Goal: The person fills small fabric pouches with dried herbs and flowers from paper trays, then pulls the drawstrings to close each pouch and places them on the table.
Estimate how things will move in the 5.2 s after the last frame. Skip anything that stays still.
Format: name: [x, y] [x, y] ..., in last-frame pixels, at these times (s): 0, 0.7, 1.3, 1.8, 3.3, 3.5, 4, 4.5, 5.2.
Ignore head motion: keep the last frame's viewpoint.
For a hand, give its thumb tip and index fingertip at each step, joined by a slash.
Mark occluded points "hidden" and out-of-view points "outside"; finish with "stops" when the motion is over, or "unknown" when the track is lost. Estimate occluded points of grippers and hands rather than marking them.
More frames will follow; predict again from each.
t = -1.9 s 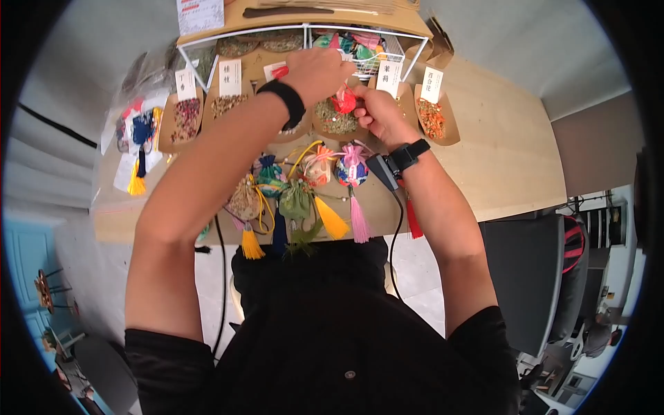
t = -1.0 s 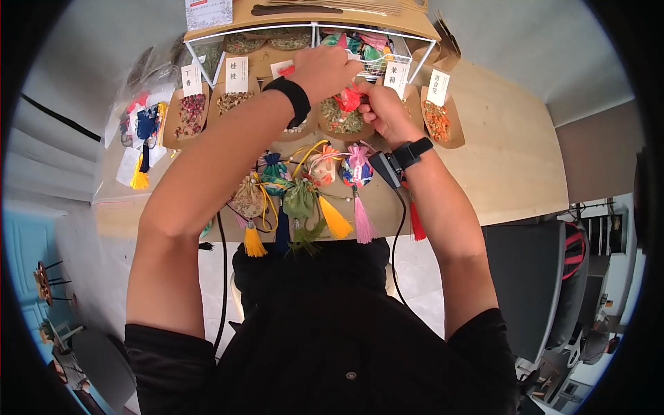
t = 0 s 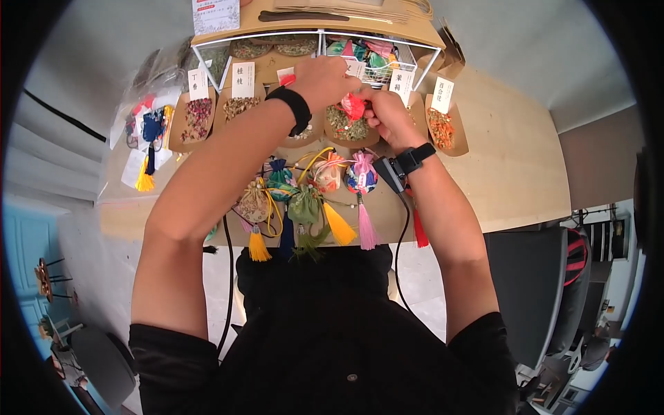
red floral pouch: [353, 105] [353, 101] [307, 107] [129, 109] [147, 106] [144, 121] stops
olive green pouch: [306, 205] [306, 205] [306, 205] [306, 205] [306, 205] [304, 206] [313, 209] [329, 216] [330, 210]
left hand: [358, 76]/[335, 83] [349, 76]/[327, 88] [302, 126]/[308, 133] [128, 118]/[130, 130] [149, 104]/[143, 108] [217, 163]/[211, 157] [305, 196]/[295, 202] [320, 201]/[313, 216] [320, 218]/[307, 219]
right hand: [358, 92]/[359, 98] [363, 92]/[361, 98] [333, 87]/[337, 103] [261, 136]/[262, 142] [335, 206]/[340, 195] [313, 201]/[319, 184] [323, 206]/[323, 200] [340, 220]/[338, 210] [335, 217]/[335, 212]

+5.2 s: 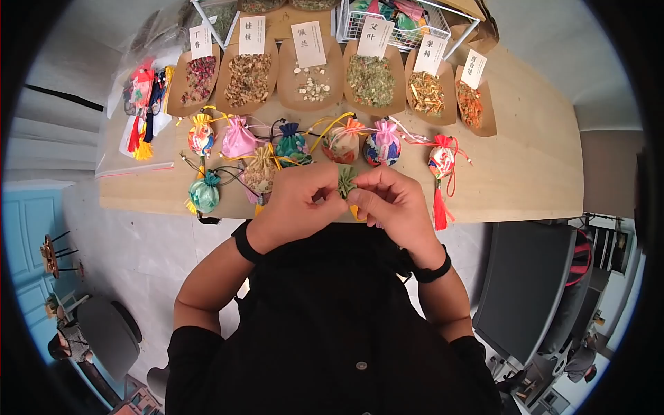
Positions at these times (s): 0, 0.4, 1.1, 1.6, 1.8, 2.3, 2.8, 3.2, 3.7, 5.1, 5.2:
olive green pouch: [345, 184] [348, 189] [348, 175] [346, 187] [356, 184] [355, 187] [336, 181] [318, 152] [292, 83] [300, 72] [299, 77]
left hand: [336, 196]/[321, 197] [330, 199]/[316, 201] [339, 193]/[315, 192] [324, 197]/[312, 184] [339, 199]/[333, 180] [336, 190]/[329, 187] [332, 175]/[318, 179] [324, 180]/[338, 164] [282, 102]/[290, 107] [299, 43]/[280, 53] [302, 46]/[285, 56]
right hand: [353, 196]/[353, 190] [368, 184]/[372, 189] [353, 191]/[367, 180] [358, 203]/[369, 183] [366, 198]/[375, 183] [363, 196]/[375, 187] [340, 206]/[340, 193] [333, 158]/[336, 148] [303, 78]/[309, 84] [312, 71]/[311, 81] [313, 73]/[312, 83]

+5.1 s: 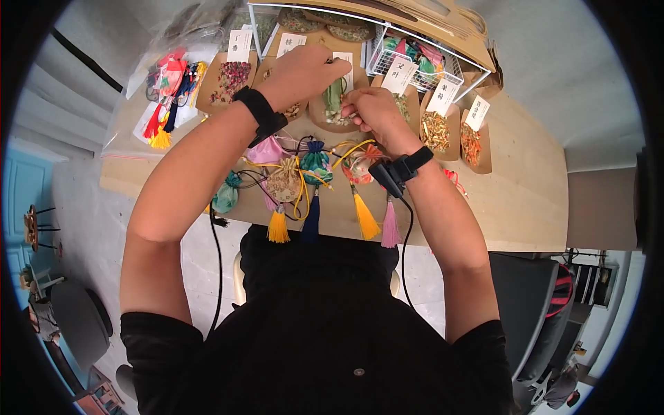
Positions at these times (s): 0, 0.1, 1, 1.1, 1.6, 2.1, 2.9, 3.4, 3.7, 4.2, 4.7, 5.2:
olive green pouch: [333, 95] [330, 100] [341, 96] [342, 97] [329, 104] [324, 111] [324, 110] [329, 90] [338, 88] [349, 82] [323, 103] [158, 62]
left hand: [344, 70]/[321, 75] [344, 73]/[324, 79] [349, 69]/[324, 79] [349, 71]/[324, 78] [331, 82]/[310, 93] [322, 92]/[300, 104] [318, 95]/[302, 106] [331, 78]/[311, 89] [344, 79]/[321, 84] [345, 64]/[326, 77] [301, 109]/[310, 111] [145, 71]/[144, 85]
right hand: [346, 97]/[343, 106] [346, 100]/[343, 108] [353, 95]/[354, 106] [355, 93]/[356, 106] [353, 89]/[352, 91] [343, 95]/[344, 91] [339, 101]/[337, 95] [361, 89]/[358, 84] [373, 104]/[368, 100] [371, 110]/[370, 106] [348, 102]/[345, 101] [340, 158]/[332, 153]

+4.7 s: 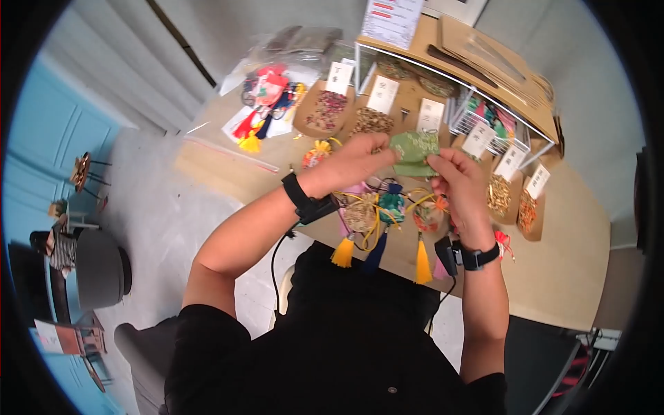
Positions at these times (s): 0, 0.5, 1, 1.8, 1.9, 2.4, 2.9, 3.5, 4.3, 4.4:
olive green pouch: [414, 154] [263, 72] [266, 87] [270, 82] [269, 80] [276, 78] [267, 86] stops
beige brocade pouch: [360, 215] [360, 215] [360, 215] [360, 215] [360, 215] [360, 215] [361, 218] [362, 234] [386, 260] [387, 264]
left hand: [394, 153]/[400, 157] [249, 77]/[246, 89] [261, 91]/[245, 97] [267, 92]/[251, 96] [267, 94]/[248, 91] [281, 83]/[269, 76] [357, 225]/[355, 205] [355, 244]/[354, 225] [380, 265]/[380, 253] [378, 267]/[382, 256]
right hand: [433, 157]/[431, 155] [420, 204]/[413, 198] [426, 237]/[421, 233] [399, 235]/[395, 231] [400, 232]/[397, 229] [385, 221]/[392, 209] [375, 202]/[379, 199] [379, 228]/[379, 222] [402, 271]/[401, 268] [403, 273]/[402, 271]

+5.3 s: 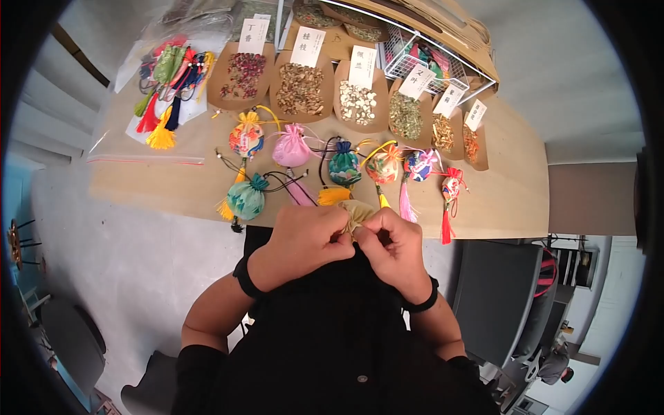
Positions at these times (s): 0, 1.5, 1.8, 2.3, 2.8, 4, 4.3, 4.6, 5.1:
beige brocade pouch: [355, 216] [374, 223] [382, 210] [372, 228] [318, 133] [310, 82] [308, 83] [305, 87] [301, 92]
left hand: [345, 239]/[331, 236] [346, 211]/[327, 214] [348, 196]/[331, 205] [351, 206]/[340, 202] [322, 148]/[329, 149] [297, 58]/[298, 62] [302, 55]/[300, 59] [293, 64]/[291, 68] [303, 67]/[291, 70]
right hand: [359, 228]/[367, 232] [381, 216]/[389, 220] [393, 215]/[399, 204] [370, 235]/[373, 225] [334, 122]/[331, 118] [316, 72]/[317, 82] [312, 74]/[314, 83] [312, 78]/[315, 88] [310, 81]/[314, 90]

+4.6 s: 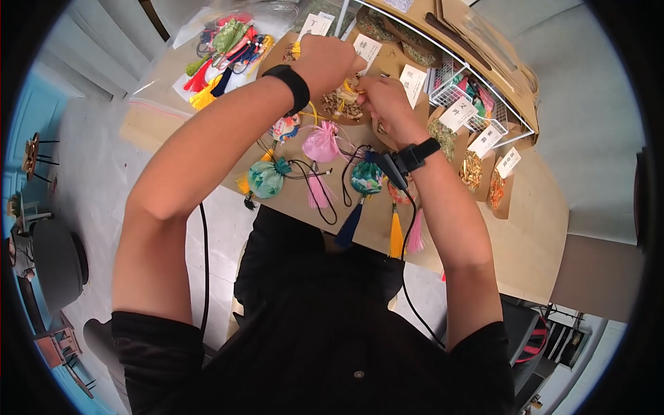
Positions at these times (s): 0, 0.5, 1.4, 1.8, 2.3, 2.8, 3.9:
beige brocade pouch: [349, 89] [344, 92] [346, 81] [326, 65] [231, 27] [226, 36] [218, 39]
mint teal pouch: [266, 178] [266, 178] [266, 178] [266, 178] [266, 178] [266, 178] [281, 180]
left hand: [344, 66]/[341, 69] [352, 71]/[341, 71] [348, 65]/[327, 69] [312, 66]/[318, 74] [219, 27]/[214, 43] [229, 23]/[214, 22] [285, 192]/[275, 152]
right hand: [359, 84]/[359, 94] [356, 86]/[358, 95] [363, 85]/[367, 92] [360, 74]/[360, 86] [366, 139]/[361, 143] [359, 159]/[355, 161] [303, 185]/[314, 183]

